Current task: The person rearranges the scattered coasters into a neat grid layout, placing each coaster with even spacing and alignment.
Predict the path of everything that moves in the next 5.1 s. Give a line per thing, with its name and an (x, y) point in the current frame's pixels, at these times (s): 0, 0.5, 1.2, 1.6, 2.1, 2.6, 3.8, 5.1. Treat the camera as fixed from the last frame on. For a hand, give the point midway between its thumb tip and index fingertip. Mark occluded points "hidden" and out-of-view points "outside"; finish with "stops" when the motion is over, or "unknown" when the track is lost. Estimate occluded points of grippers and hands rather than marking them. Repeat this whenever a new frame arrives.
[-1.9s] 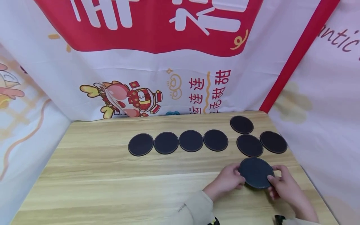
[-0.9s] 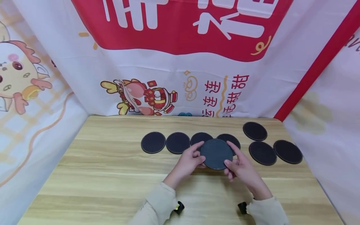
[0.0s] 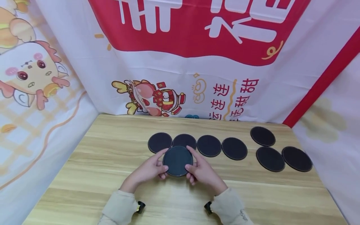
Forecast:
dark green round coaster: (178, 161) (159, 170) (151, 172) (150, 174) stops
black round coaster: (271, 159) (271, 159) (271, 159) (271, 159) (271, 159) (271, 159) (272, 167) (253, 163)
left hand: (166, 157) (147, 167) (138, 166) (137, 168) (140, 165) (181, 163) (261, 164) (236, 160)
right hand: (183, 156) (166, 166) (161, 170) (162, 171) (178, 172) (258, 165) (281, 167) (262, 162)

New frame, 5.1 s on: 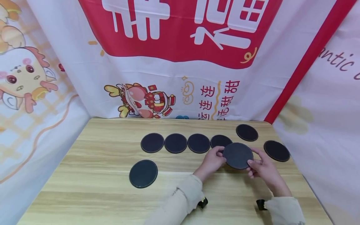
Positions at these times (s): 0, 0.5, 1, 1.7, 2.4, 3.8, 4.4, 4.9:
black round coaster: (238, 156) (226, 155) (211, 157) (194, 160) (177, 167) (173, 171) stops
left hand: (222, 154) (211, 152) (196, 153) (179, 156) (164, 162) (153, 162) (157, 162) (159, 161)
right hand: (245, 154) (232, 154) (217, 156) (201, 158) (184, 164) (181, 168) stops

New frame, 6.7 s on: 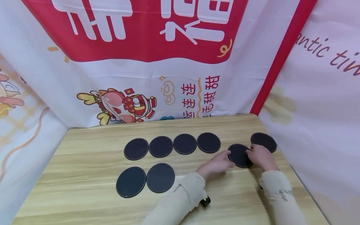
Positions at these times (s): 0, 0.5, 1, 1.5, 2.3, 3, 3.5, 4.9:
black round coaster: (240, 156) (239, 157) (233, 153) (214, 152) (194, 162) (191, 168) (191, 170) (189, 174)
left hand: (229, 157) (226, 155) (218, 153) (200, 151) (181, 159) (177, 165) stops
right hand: (245, 147) (246, 149) (239, 148) (221, 147) (198, 157) (196, 161) (195, 164) (194, 167)

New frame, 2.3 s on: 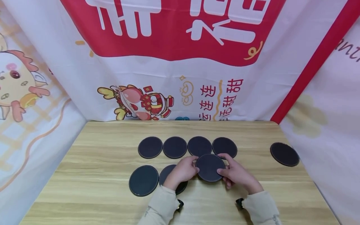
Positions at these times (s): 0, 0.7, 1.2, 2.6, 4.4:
black round coaster: (210, 167) (207, 172) (207, 175) (203, 179) (203, 181)
left hand: (196, 163) (192, 168) (193, 168) (193, 169) (239, 157)
right hand: (214, 162) (212, 166) (211, 169) (210, 172) (287, 156)

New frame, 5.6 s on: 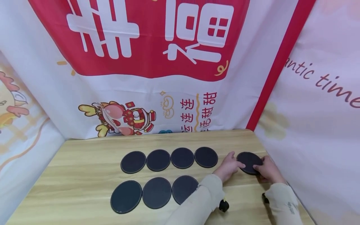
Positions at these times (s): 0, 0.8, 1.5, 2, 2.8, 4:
black round coaster: (250, 162) (241, 162) (226, 169) (218, 181) (210, 183) (211, 186)
left hand: (237, 158) (228, 158) (214, 167) (207, 180) (202, 180) (174, 179)
right hand: (254, 162) (246, 160) (233, 167) (224, 177) (218, 180) (218, 182)

